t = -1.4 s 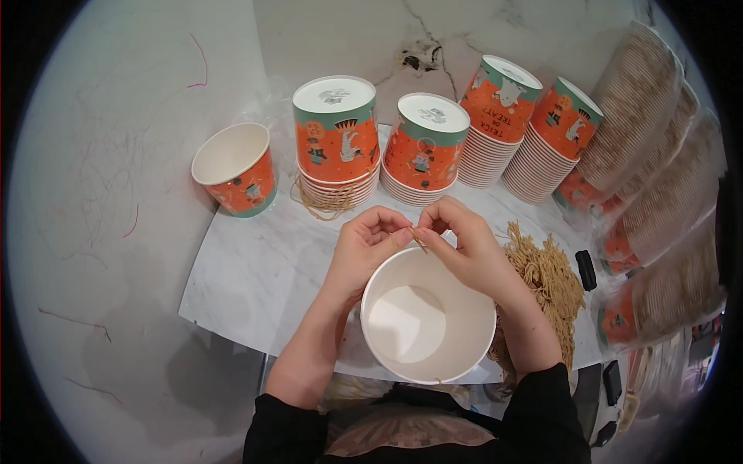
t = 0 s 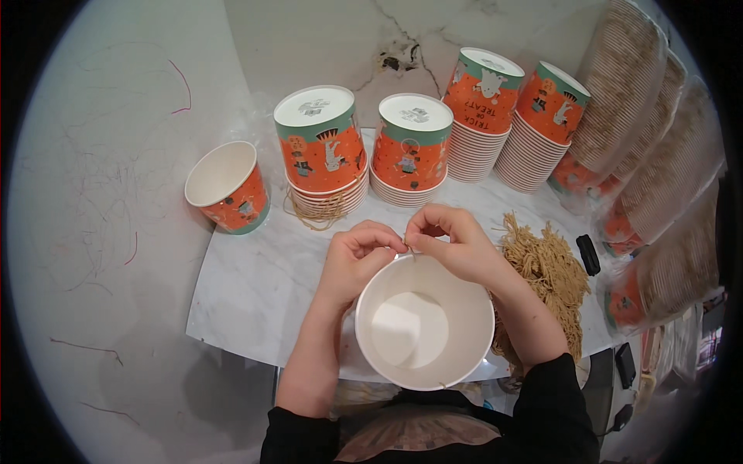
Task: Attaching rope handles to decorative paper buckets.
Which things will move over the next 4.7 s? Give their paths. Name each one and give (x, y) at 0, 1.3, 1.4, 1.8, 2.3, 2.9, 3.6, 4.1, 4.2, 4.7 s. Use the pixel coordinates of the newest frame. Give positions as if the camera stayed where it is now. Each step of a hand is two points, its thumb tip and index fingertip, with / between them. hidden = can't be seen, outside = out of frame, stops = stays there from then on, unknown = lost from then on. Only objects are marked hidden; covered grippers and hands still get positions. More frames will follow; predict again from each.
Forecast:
orange Halloween paper bucket: (423, 322) (418, 317) (417, 318) (416, 317) (418, 319) (425, 325) (424, 320) (408, 322) stops
tan rope handle: (409, 247) (402, 239) (402, 240) (402, 241) (403, 243) (400, 247) (386, 239) (376, 238) (374, 239) (379, 233)
left hand: (396, 254)/(400, 245) (391, 232)/(394, 238) (390, 233)/(392, 238) (390, 233)/(393, 239) (391, 234)/(393, 240) (396, 235)/(401, 238) (375, 230)/(383, 234) (371, 226)/(380, 232) (372, 224)/(378, 232) (370, 223)/(373, 233)
right hand: (413, 240)/(413, 239) (417, 238)/(419, 236) (420, 237)/(422, 237) (421, 242)/(422, 241) (421, 248)/(423, 247) (412, 246)/(414, 247) (420, 243)/(417, 248) (417, 243)/(414, 250) (416, 247)/(413, 253) (419, 253)/(418, 257)

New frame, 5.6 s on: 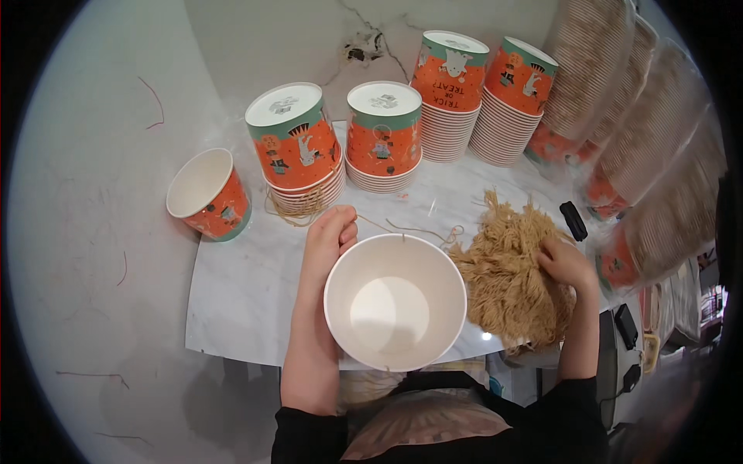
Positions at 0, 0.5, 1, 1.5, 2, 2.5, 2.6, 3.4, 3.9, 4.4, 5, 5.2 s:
orange Halloween paper bucket: (395, 304) (392, 297) (382, 298) (373, 286) (355, 169) (291, 105) (274, 56) (284, 120) (293, 134) (288, 138) (293, 135) (294, 135)
tan rope handle: (362, 218) (361, 210) (353, 223) (345, 213) hidden hidden hidden hidden (319, 195) stops
bundle of tan ropes: (515, 274) (486, 289) stops
stack of orange buckets with rope handles: (297, 159) (297, 159) (297, 159) (297, 159) (297, 159) (297, 159) (297, 159) (297, 159) (300, 176) (295, 181) (300, 182) (301, 181)
left hand: (350, 209)/(354, 218) (347, 204)/(351, 212) (339, 206)/(339, 210) (328, 205)/(329, 206) (299, 212)/(323, 186) (245, 172)/(271, 149) (236, 155)/(241, 140) (294, 189)/(248, 174) (319, 203)/(250, 183) (321, 201)/(256, 179) stops
right hand: (537, 257)/(545, 254) (451, 206)/(449, 199) (463, 323)/(434, 304) (449, 289)/(438, 277) (425, 123)/(404, 120) (332, 158)/(349, 21) (304, 107)/outside (294, 113)/(295, 78) (342, 134)/(322, 142) (338, 168)/(335, 173) (330, 177)/(330, 190) (327, 179)/(329, 191)

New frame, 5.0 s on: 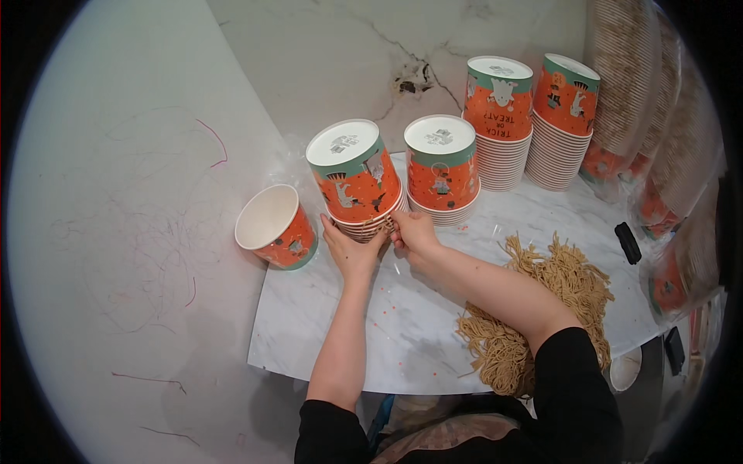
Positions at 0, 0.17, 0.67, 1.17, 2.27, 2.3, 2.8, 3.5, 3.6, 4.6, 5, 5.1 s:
orange Halloween paper bucket: (276, 227) (276, 227) (276, 227) (276, 227) (276, 223) (276, 223) (286, 227) (390, 274) (398, 274) (420, 290) (396, 289) (391, 293)
tan rope handle: (388, 226) (387, 227) (383, 229) (380, 231) (367, 241) stops
tan rope handle: (475, 265) (475, 265) (475, 265) (475, 265) (475, 265) (475, 265) (468, 279) (478, 278) (471, 296) (440, 308) (458, 334) (462, 321)
left hand: (386, 229)/(321, 216) (386, 230)/(323, 213) (384, 235)/(330, 215) (379, 236)/(332, 216) (310, 234)/(280, 214) (302, 237)/(275, 218) (296, 230)/(287, 225) (392, 290)/(368, 269) (404, 299)/(377, 268) (435, 317)/(429, 294) (376, 318)/(380, 295) (373, 320)/(373, 294)
right hand: (392, 212)/(393, 224) (389, 214)/(392, 225) (387, 219)/(386, 228) (384, 222)/(383, 231) (471, 165)/(473, 154) (468, 169)/(469, 158) (466, 256)/(469, 248) (461, 243)/(459, 243) (455, 265)/(452, 262) (457, 303)/(451, 296) (416, 305)/(420, 296) (406, 289)/(413, 278)

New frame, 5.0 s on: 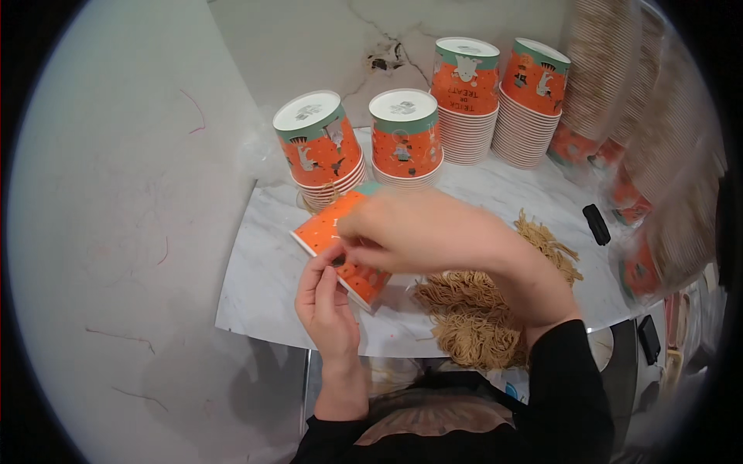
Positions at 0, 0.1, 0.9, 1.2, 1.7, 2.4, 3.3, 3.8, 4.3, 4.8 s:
orange Halloween paper bucket: (354, 245) (350, 249) (367, 243) (371, 243) (373, 246) (367, 244) (364, 245) (355, 250) (395, 286) (403, 295)
tan rope handle: (410, 284) (409, 263) (417, 276) (411, 290) (398, 292) (403, 288) (415, 299) (407, 273) (425, 238) (403, 224)
left hand: (331, 267)/(337, 245) (328, 269)/(329, 244) (347, 255)/(330, 224) (344, 256)/(324, 236) (349, 267)/(344, 249) (364, 270)/(358, 247) (368, 275)/(364, 259) (343, 270)/(348, 260) (369, 250)/(370, 245) (387, 204)/(390, 202)
right hand: (367, 251)/(373, 244) (355, 231)/(364, 223) (375, 220)/(375, 213) (376, 254)/(379, 246) (387, 257)/(380, 250) (390, 256)/(384, 246) (398, 273)/(388, 258) (408, 253)/(397, 239) (406, 198)/(394, 199) (393, 214)/(387, 222)

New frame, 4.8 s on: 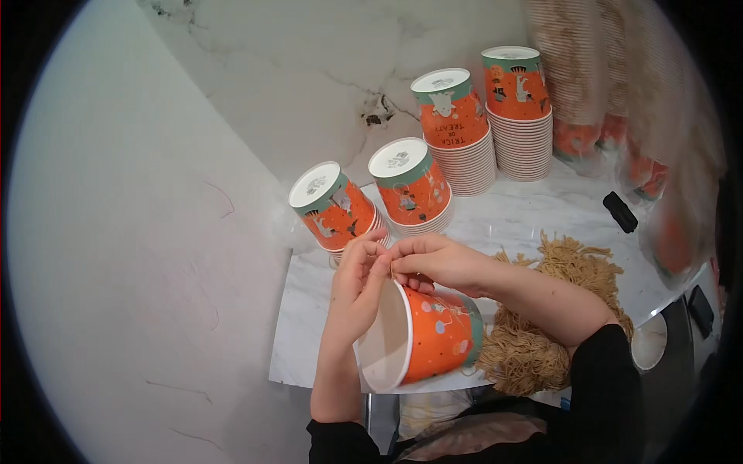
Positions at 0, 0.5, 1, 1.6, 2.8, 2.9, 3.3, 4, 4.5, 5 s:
orange Halloween paper bucket: (416, 334) (424, 332) (443, 331) (444, 329) (442, 318) (445, 313) (443, 313) (442, 306) (442, 307) (439, 312)
tan rope handle: (392, 275) (393, 268) (398, 267) (397, 269) (406, 269) (409, 268) (406, 260) (404, 257) (403, 260) (396, 265)
left hand: (384, 258)/(387, 255) (387, 255)/(392, 256) (391, 260)/(396, 260) (351, 261)/(354, 250) (399, 270)/(401, 264) (397, 272)/(400, 265) (400, 271)/(395, 256) (395, 266)/(396, 257) (399, 266)/(396, 257) (390, 266)/(390, 260)
right hand: (391, 265)/(388, 273) (392, 265)/(398, 263) (403, 268)/(405, 265) (410, 272)/(411, 271) (405, 248)/(406, 247) (407, 233)/(407, 232) (411, 244)/(412, 236) (407, 246)/(408, 237) (413, 257)/(406, 249) (408, 278)/(408, 264)

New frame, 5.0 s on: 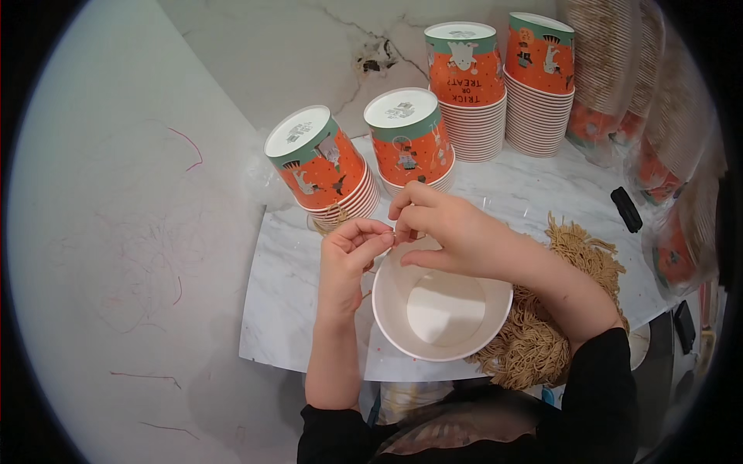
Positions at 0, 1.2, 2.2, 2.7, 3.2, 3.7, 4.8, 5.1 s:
tan rope handle: (395, 238) (392, 226) (403, 224) (400, 224) (401, 231) (400, 225) (389, 224) (393, 226)
left hand: (387, 238)/(386, 230) (393, 231)/(390, 224) (397, 227)/(392, 219) (392, 223)/(385, 216) (391, 233)/(398, 228) (388, 225)/(396, 224) stops
right hand: (410, 256)/(412, 238) (405, 235)/(405, 227) (407, 220)/(410, 217) (408, 225)/(407, 221) (407, 223)/(408, 226) (409, 228)/(408, 224) (410, 241)/(410, 235) (410, 243)/(411, 236)

